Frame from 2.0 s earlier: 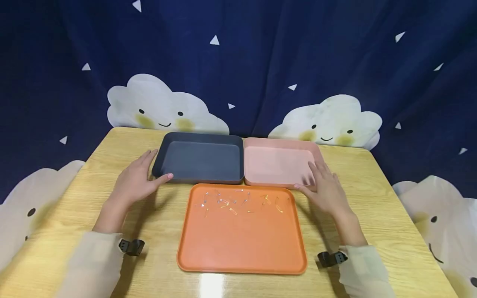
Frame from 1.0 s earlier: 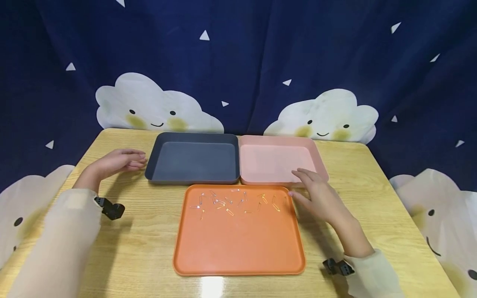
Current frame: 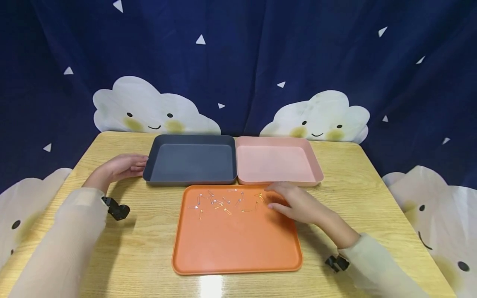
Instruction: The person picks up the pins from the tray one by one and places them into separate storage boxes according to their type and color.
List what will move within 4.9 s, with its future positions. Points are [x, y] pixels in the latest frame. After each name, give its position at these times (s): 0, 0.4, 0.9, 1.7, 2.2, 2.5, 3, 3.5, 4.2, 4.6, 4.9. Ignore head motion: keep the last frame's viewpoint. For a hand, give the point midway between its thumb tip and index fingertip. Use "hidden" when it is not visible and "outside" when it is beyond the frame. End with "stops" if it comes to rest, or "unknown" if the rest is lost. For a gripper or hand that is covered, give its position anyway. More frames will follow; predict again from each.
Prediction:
small gold pin: [245, 211] [245, 211] [245, 211] [243, 212] [241, 212] [238, 213] [235, 213] [233, 202] [223, 182] [217, 171] [214, 162]
right hand: [269, 199] [258, 210] [247, 215] [246, 212] [245, 212] [241, 213] [238, 213] [236, 202] [225, 183] [218, 172] [216, 163]

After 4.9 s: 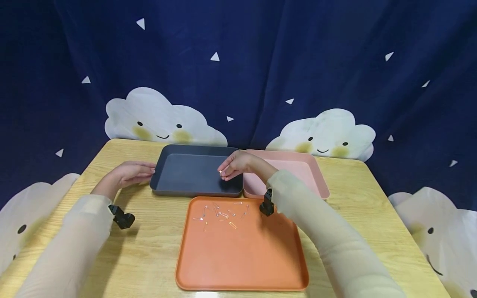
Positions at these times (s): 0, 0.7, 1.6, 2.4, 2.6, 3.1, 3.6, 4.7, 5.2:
small gold pin: [221, 173] [213, 165] [210, 172] stops
right hand: [223, 174] [215, 165] [215, 172] [213, 179] [217, 199] [233, 225] [234, 226] [231, 225] [232, 220]

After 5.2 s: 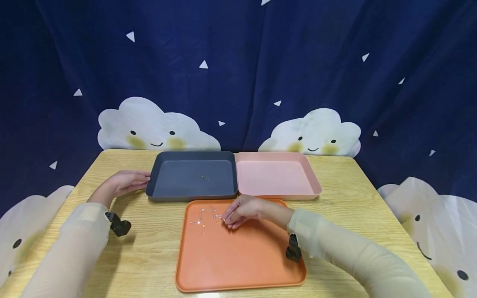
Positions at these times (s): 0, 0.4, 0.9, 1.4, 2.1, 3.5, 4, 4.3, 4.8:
small gold pin: [224, 221] [222, 201] [217, 181] [213, 169] [204, 159] [202, 172] stops
right hand: [227, 220] [225, 201] [220, 182] [216, 171] [208, 161] [203, 162] [210, 178] [213, 209] [221, 223]

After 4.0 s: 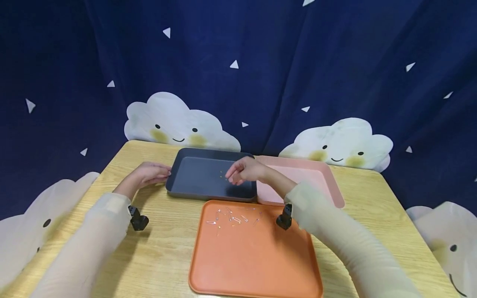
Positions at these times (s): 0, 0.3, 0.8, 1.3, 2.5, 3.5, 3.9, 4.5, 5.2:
small gold pin: [235, 225] [235, 225] [235, 225] [234, 226] [236, 232] [234, 206] [232, 186] [235, 171] [234, 163]
right hand: [231, 180] [232, 211] [239, 226] [240, 225] [234, 226] [233, 202] [232, 185] [235, 170] [234, 162]

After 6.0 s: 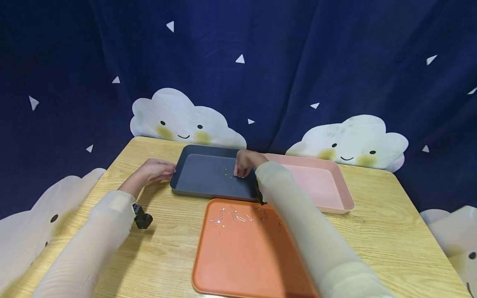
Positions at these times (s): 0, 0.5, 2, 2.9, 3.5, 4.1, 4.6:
small gold pin: [222, 230] [222, 230] [218, 230] [221, 235] [221, 229] [224, 216] [228, 198]
right hand: [239, 176] [234, 174] [226, 232] [225, 236] [224, 228] [228, 214] [230, 196]

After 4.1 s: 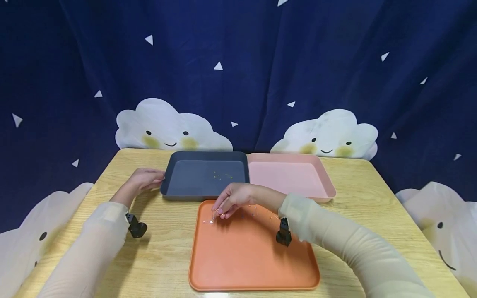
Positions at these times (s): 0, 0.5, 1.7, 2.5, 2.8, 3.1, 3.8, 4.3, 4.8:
small gold pin: [215, 215] [218, 197] [219, 163] [224, 169] [223, 171] stops
right hand: [218, 212] [219, 195] [219, 165] [226, 168] [224, 170] [232, 183] [272, 217] [271, 222] [269, 222]

